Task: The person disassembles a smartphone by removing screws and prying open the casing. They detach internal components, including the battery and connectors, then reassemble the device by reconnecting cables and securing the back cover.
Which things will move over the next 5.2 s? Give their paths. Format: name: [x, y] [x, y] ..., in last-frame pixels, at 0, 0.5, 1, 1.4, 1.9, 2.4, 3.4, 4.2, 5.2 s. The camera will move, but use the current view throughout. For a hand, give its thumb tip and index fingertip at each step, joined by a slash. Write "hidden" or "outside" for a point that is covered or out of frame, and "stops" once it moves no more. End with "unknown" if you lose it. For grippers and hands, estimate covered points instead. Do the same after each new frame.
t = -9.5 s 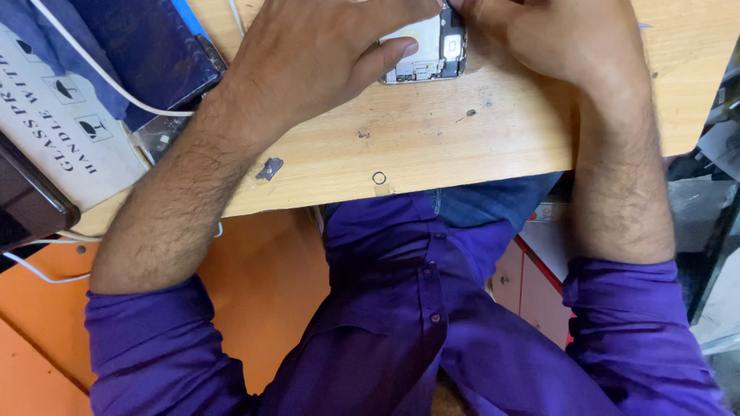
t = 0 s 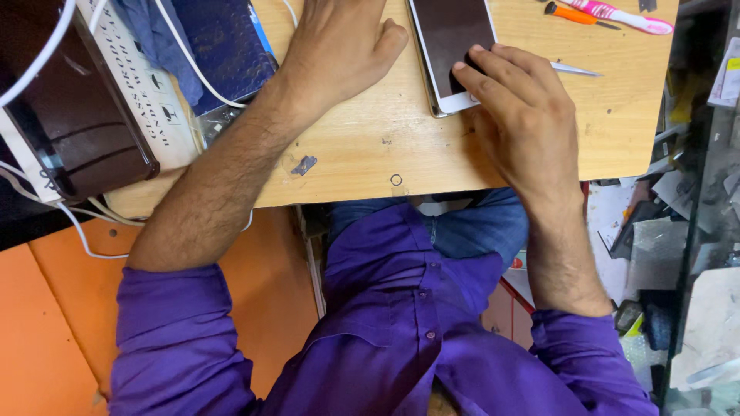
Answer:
white smartphone: [453, 40] [446, 50] [435, 49] [429, 48] [435, 47] outside outside [462, 18] outside
left hand: [385, 29]/[377, 5] [397, 34]/outside [422, 48]/outside [426, 60]/outside [426, 77]/outside outside outside [446, 37]/[450, 6] [432, 114]/outside
right hand: [486, 110]/[463, 69] [463, 132]/[447, 78] [442, 140]/[433, 92] [422, 136]/[431, 91] [437, 122]/[440, 87] [484, 30]/outside [484, 39]/[480, 5] [494, 31]/outside [420, 103]/[394, 51]

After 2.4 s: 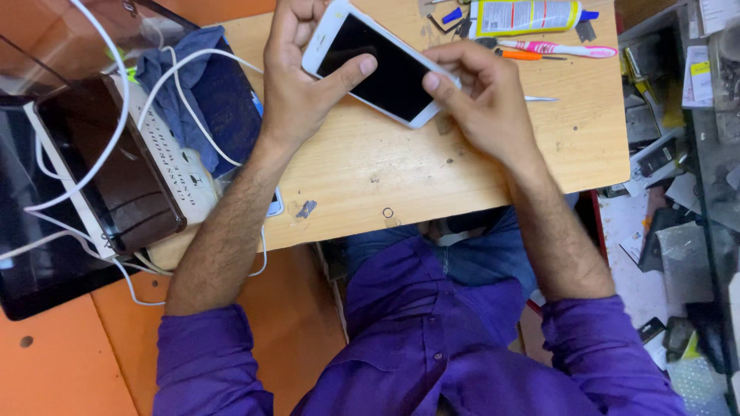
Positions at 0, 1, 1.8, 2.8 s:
white smartphone: [379, 66] [377, 65] [395, 78] [338, 66]
left hand: [374, 63]/[342, 21] [344, 32]/[335, 12] [384, 93]/[381, 72] [393, 151]/[387, 61]
right hand: [423, 83]/[423, 56] [418, 90]/[402, 68] [425, 83]/[427, 59] [388, 144]/[359, 107]

